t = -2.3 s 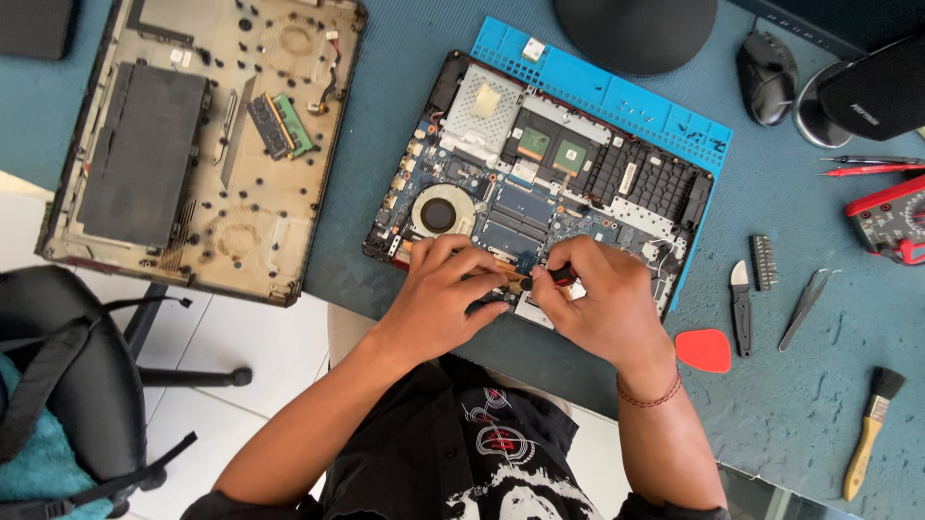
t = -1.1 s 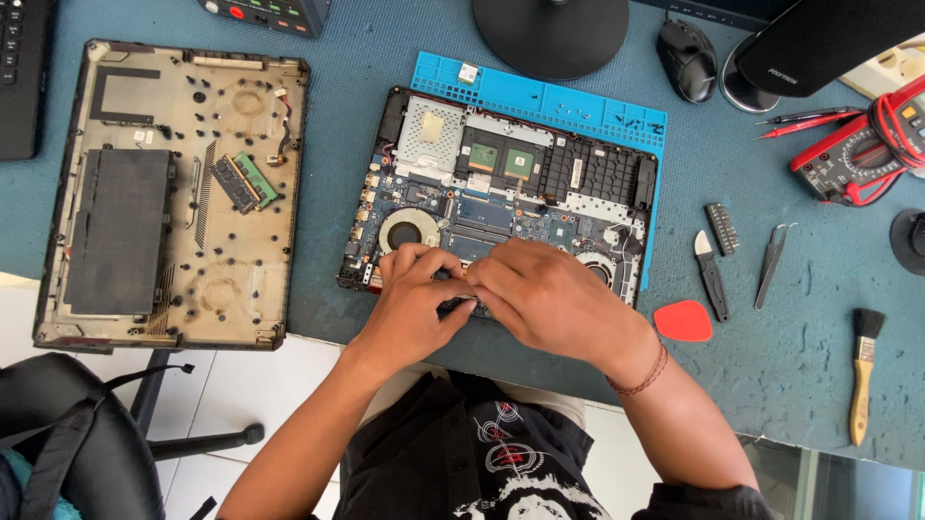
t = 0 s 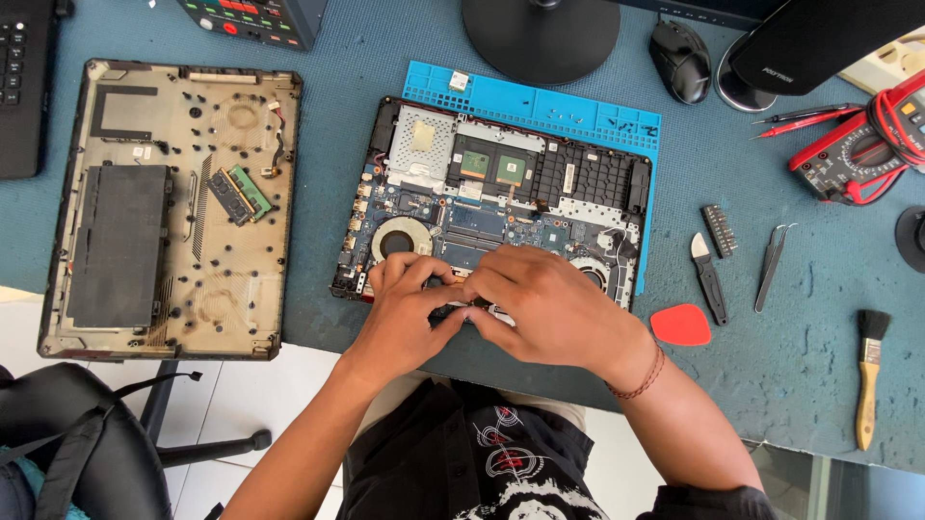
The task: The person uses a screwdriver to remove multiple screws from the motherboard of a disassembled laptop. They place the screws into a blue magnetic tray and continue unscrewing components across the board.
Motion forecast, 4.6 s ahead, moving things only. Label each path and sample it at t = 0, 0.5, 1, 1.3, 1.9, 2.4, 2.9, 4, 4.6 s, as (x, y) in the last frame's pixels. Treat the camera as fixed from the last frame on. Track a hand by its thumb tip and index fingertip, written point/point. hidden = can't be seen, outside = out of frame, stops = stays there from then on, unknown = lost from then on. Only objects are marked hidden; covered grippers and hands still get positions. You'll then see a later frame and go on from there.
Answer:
right hand: (467, 308)/(475, 303) (468, 282)/(476, 280) (470, 297)/(474, 297) (464, 295)/(478, 293) (468, 298)/(470, 298) (466, 304)/(470, 295) (463, 296)/(473, 282) (468, 284)/(484, 285) (470, 299)/(471, 292)

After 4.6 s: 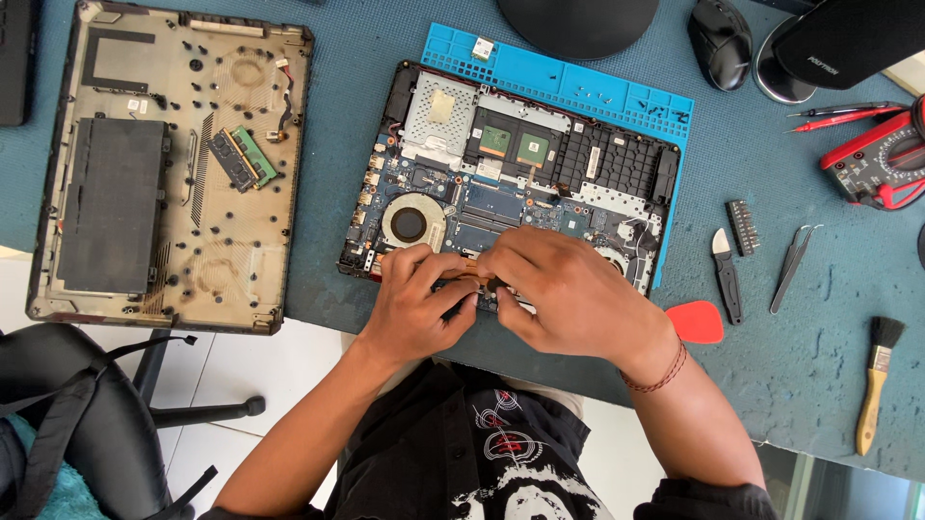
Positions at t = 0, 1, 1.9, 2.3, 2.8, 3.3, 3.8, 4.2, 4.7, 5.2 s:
black and red screwdriver: (494, 285) (496, 282) (523, 271) (534, 267) (619, 265) (662, 280) (636, 285) (635, 272) (528, 252) (483, 268)
left hand: (478, 289)/(470, 292) (478, 289)/(471, 292) (479, 288)/(469, 292) (484, 294)/(476, 285) (533, 282)/(536, 282) (600, 112)/(592, 124) (602, 104)/(596, 107) (583, 140)/(581, 134) (453, 294)/(439, 278) (453, 298)/(439, 296)
right hand: (490, 288)/(492, 280) (489, 280)/(493, 277) (494, 271)/(503, 274) (528, 259)/(527, 248) (635, 251)/(638, 252) (675, 270)/(680, 278) (646, 281)/(649, 283) (650, 265)/(653, 267) (511, 241)/(527, 242) (473, 258)/(485, 258)

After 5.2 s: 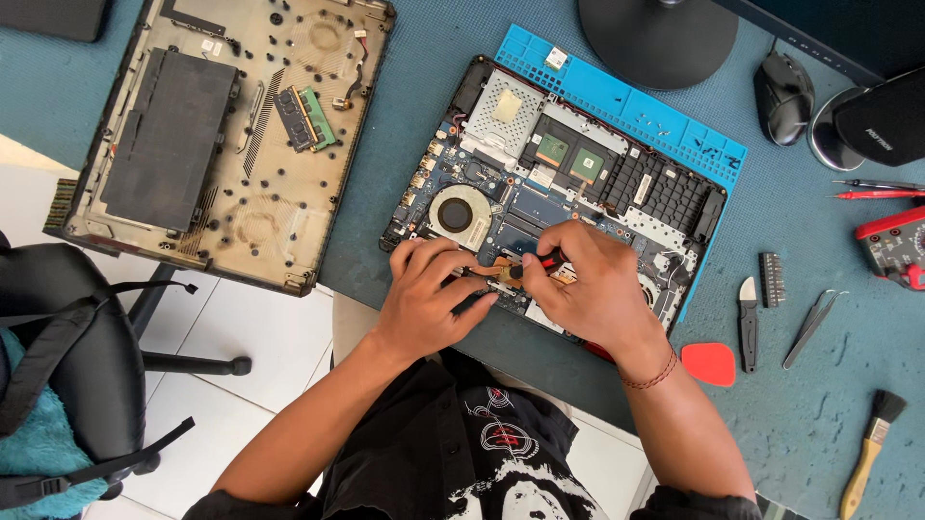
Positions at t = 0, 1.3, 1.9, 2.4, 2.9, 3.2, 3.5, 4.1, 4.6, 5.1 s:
black and red screwdriver: (538, 264) (494, 286) (506, 279) (502, 267) (507, 261) (508, 272) stops
right hand: (529, 253)/(542, 255) (497, 288)/(495, 287) (498, 282)/(496, 273) (487, 276)/(504, 268) (501, 268)/(510, 263) (497, 274)/(501, 266) (502, 277)/(503, 271) (498, 270)/(506, 268) (505, 269)/(505, 264) (492, 275)/(509, 266)

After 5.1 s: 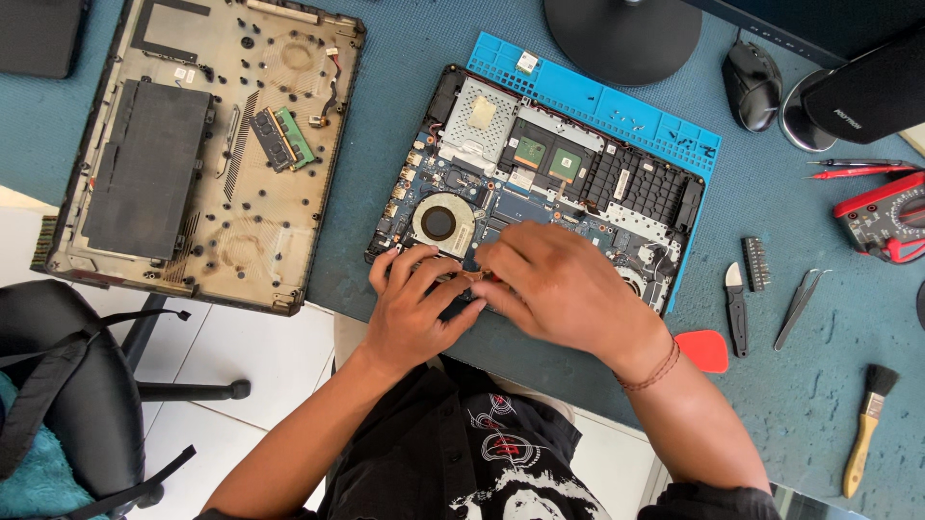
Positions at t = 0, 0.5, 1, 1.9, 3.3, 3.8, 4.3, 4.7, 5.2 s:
black and red screwdriver: (488, 276) (487, 267) (489, 280) (492, 279) (494, 271) (599, 281) (671, 310) (688, 299) (686, 297)
left hand: (482, 296)/(470, 282) (483, 298)/(471, 284) (483, 295)/(470, 282) (483, 296)/(470, 284) (485, 297)/(470, 285) (523, 303)/(515, 289) (605, 293)/(601, 297) (636, 121)/(628, 137) (631, 127)/(629, 128)
right hand: (475, 281)/(491, 272) (486, 267)/(490, 264) (480, 288)/(487, 278) (491, 282)/(487, 273) (491, 271)/(497, 272) (621, 269)/(624, 267) (696, 305)/(694, 307) (717, 300)/(713, 303) (709, 297)/(707, 300)

